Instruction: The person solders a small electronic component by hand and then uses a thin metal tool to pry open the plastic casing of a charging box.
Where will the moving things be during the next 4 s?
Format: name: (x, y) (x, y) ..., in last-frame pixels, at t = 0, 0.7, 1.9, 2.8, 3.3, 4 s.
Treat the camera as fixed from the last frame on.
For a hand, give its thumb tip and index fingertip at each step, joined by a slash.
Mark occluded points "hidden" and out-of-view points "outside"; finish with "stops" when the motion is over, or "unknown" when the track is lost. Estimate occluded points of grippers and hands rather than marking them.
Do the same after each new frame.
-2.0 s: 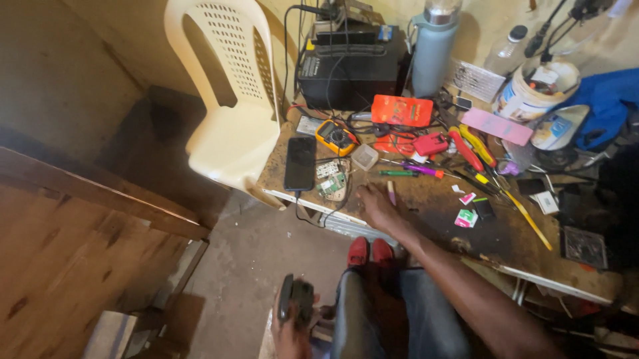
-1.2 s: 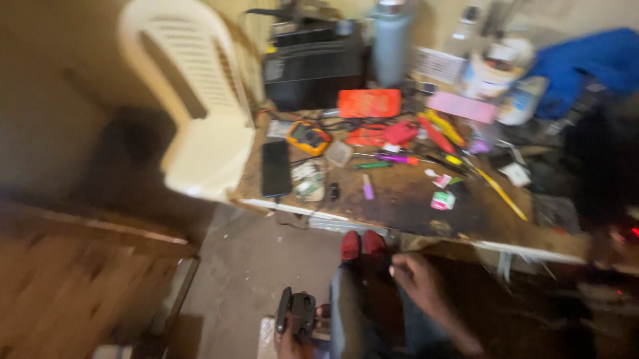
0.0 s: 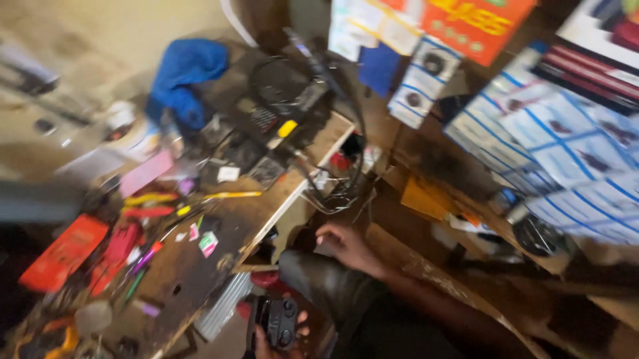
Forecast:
black earbud charging case: (275, 322) (277, 329) (263, 356) outside outside outside
left hand: (256, 327)/(284, 300) (258, 330)/(289, 311) (252, 348)/(276, 334) (265, 356)/(296, 355) outside outside
right hand: (320, 238)/(316, 237) (450, 151)/(454, 150) (431, 155)/(429, 145) (319, 197)/(316, 195) (206, 225)/(197, 225) (174, 233)/(148, 238)

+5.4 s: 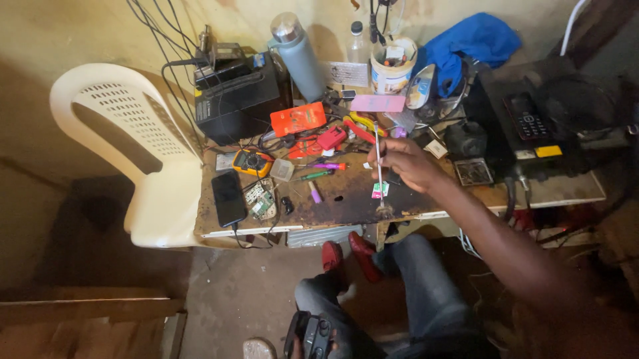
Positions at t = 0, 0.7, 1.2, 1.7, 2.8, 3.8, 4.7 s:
black earbud charging case: hidden (301, 328) outside outside (289, 354) (292, 353) outside
thin metal pry tool: (378, 163) (372, 335) outside outside outside outside outside
right hand: (377, 159)/(369, 159) (375, 341)/(369, 336) outside outside outside outside outside

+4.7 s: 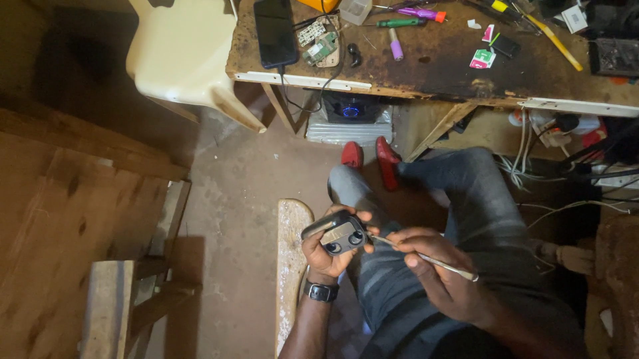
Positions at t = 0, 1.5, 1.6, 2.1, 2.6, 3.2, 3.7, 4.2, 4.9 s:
black earbud charging case: (336, 232) (343, 221) (343, 222) (347, 222) (348, 221) (339, 218) (341, 221) (369, 223) (372, 224)
thin metal pry tool: (422, 256) (402, 263) (401, 261) (399, 263) (381, 253) (383, 283) (408, 249) (394, 216) (382, 236)
left hand: (323, 229)/(351, 212) (303, 210)/(358, 201) (303, 210)/(360, 203) (307, 209)/(365, 204) (311, 207)/(362, 206) (303, 209)/(351, 202) (318, 217)/(338, 195) (352, 222)/(359, 194) (355, 219)/(384, 199)
right hand: (412, 260)/(396, 250) (390, 268)/(379, 258) (391, 267)/(379, 255) (389, 267)/(375, 256) (370, 257)/(360, 254) (368, 281)/(364, 273) (389, 246)/(375, 243) (378, 238)/(381, 229) (379, 235)/(379, 213)

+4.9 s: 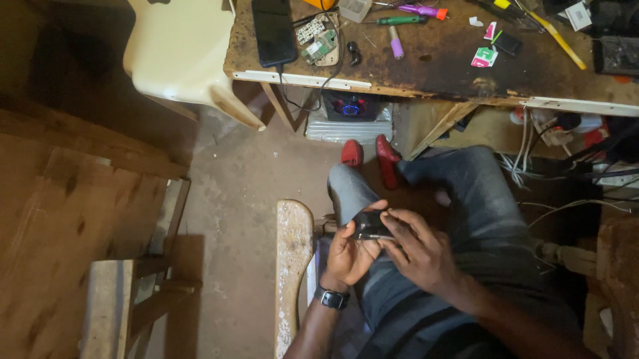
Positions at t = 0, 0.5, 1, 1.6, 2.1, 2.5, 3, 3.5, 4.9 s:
black earbud charging case: (372, 225) (373, 229) (376, 231) (365, 238) (368, 258) (370, 263) (369, 264) (373, 263) (379, 272)
thin metal pry tool: (382, 237) (381, 257) (387, 260) (389, 268) (482, 253) (452, 277) (448, 276) (435, 292) (445, 255)
left hand: (355, 220)/(385, 200) (355, 226)/(380, 206) (356, 225)/(385, 208) (328, 213)/(372, 205) (340, 241)/(382, 225) (345, 249)/(386, 233) (345, 249)/(385, 234) (356, 246)/(386, 233) (365, 249)/(394, 244)
right hand: (379, 237)/(380, 215) (386, 245)/(387, 219) (381, 251)/(385, 221) (388, 258)/(385, 247) (459, 252)/(430, 238) (430, 279)/(404, 253) (428, 278)/(405, 254) (406, 288)/(396, 262) (424, 259)/(402, 254)

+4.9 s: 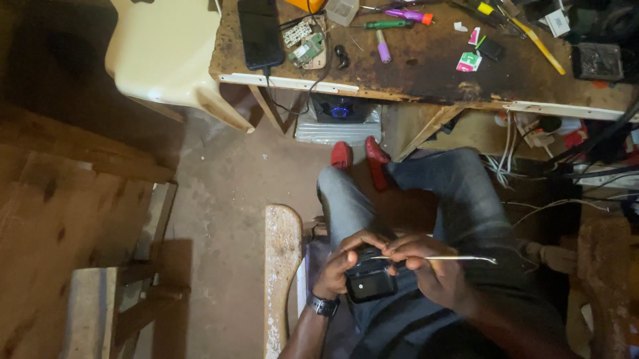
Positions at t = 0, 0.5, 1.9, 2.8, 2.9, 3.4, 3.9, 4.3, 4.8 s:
black earbud charging case: (369, 276) (372, 278) (372, 277) (383, 288) (381, 288) (378, 281) (371, 274) (385, 288) (370, 276)
thin metal pry tool: (434, 258) (425, 228) (429, 279) (418, 232) (422, 236) (439, 281) (419, 309) (408, 228) (420, 304)
left hand: (355, 253)/(384, 247) (355, 252)/(385, 251) (357, 249)/(389, 249) (379, 259)/(406, 266) (377, 258)/(403, 266) (361, 244)/(398, 250) (363, 235)/(392, 239) (386, 272)/(393, 253) (356, 233)/(393, 244)
right hand: (413, 263)/(392, 258) (408, 236)/(391, 244) (405, 283)/(393, 270) (408, 244)/(395, 258) (409, 247)/(393, 259) (409, 286)/(392, 272) (385, 293)/(380, 279) (399, 240)/(389, 248) (386, 286)/(388, 276)

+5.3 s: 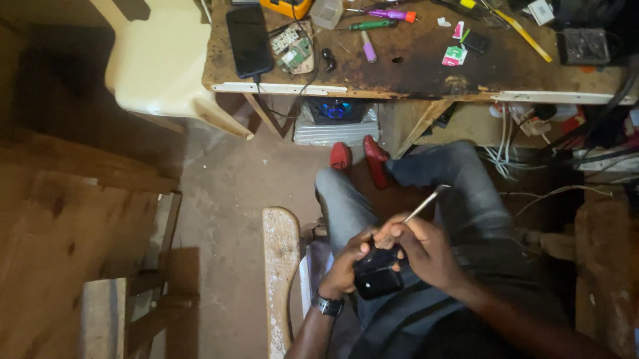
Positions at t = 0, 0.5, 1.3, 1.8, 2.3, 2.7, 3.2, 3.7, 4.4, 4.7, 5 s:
black earbud charging case: (377, 274) (364, 275) (376, 282) (360, 273) (352, 269) (354, 261) (360, 262) (354, 262) stops
thin metal pry tool: (411, 216) (442, 258) (413, 227) (454, 246) (431, 283) (410, 297) (427, 291) (428, 276) (410, 301) (428, 288) (435, 261)
left hand: (368, 247)/(390, 236) (344, 253)/(379, 242) (371, 267)/(391, 254) (338, 255)/(367, 245) (327, 243)/(359, 240) (329, 246)/(358, 232) (335, 247)/(364, 232) (325, 242)/(357, 231) (323, 247)/(352, 233) (329, 241)/(361, 231) (325, 239)/(357, 230)
right hand: (400, 229)/(383, 237) (413, 261)/(390, 250) (403, 244)/(395, 256) (423, 252)/(398, 248) (398, 276)/(387, 260) (377, 271)/(379, 260) (401, 270)/(391, 265) (394, 264)/(385, 255) (381, 272)/(370, 265) (392, 263)/(379, 251) (397, 253)/(380, 248)

